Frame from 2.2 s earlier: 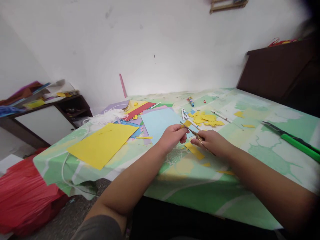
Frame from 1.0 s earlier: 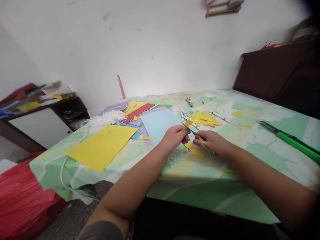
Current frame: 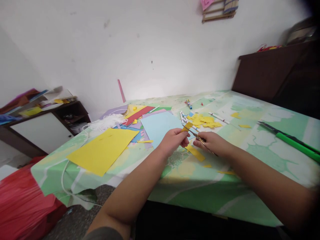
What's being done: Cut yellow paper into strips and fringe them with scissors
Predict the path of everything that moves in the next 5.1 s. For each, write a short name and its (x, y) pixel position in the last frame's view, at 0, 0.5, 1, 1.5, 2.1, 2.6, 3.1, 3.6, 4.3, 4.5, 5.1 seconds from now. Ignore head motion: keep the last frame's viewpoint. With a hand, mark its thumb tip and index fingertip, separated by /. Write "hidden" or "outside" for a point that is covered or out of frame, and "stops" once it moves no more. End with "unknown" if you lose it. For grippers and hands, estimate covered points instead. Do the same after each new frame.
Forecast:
fringed yellow paper strip: (187, 127) (186, 125) (187, 127) (187, 127) (187, 129) (183, 126) (177, 125) (180, 126) (183, 128) stops
left hand: (188, 133)/(190, 137) (186, 132)/(189, 136) (187, 134)/(190, 137) (188, 133)/(189, 137) (186, 134)/(188, 137) (184, 130)/(185, 135) (178, 128)/(179, 133) (180, 130)/(178, 136) (183, 131)/(181, 138) stops

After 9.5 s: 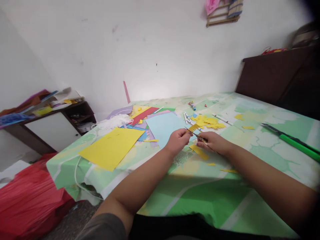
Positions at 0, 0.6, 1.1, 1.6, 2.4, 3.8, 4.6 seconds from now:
fringed yellow paper strip: (193, 128) (184, 130) (184, 125) (189, 129) stops
left hand: (190, 134)/(192, 137) (187, 132)/(189, 136) (184, 130)/(185, 133) (188, 134)/(188, 138) stops

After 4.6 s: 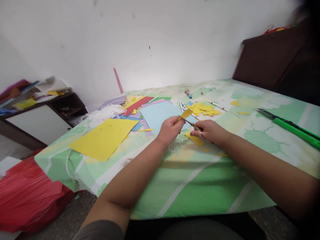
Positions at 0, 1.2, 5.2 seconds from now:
gold-handled scissors: (195, 127) (196, 128) (272, 119)
fringed yellow paper strip: (185, 115) (184, 116) (168, 122)
left hand: (184, 121)/(185, 125) (183, 120)/(184, 126) (171, 125)/(169, 128)
right hand: (189, 133)/(201, 133) (190, 134)/(197, 135) outside/(242, 132)

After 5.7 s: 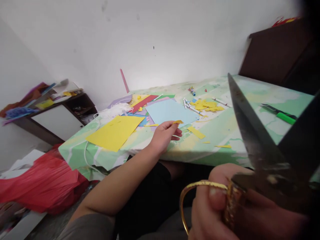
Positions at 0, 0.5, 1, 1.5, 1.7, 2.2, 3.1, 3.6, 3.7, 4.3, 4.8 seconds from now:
gold-handled scissors: (219, 120) (207, 125) (189, 135) (187, 132) (186, 134) (185, 136) (185, 131) (182, 129) stops
fringed yellow paper strip: (178, 122) (172, 120) (174, 124) (177, 123) (176, 122) (175, 126) (173, 121) (169, 121) (169, 120) (169, 123) (172, 118)
left hand: (179, 124)/(179, 126) (175, 124)/(173, 124) (176, 124)/(175, 127) (177, 127)/(176, 130) (177, 127)/(176, 130) (175, 130)/(174, 133) (173, 126)/(173, 127) (170, 123)/(170, 125) stops

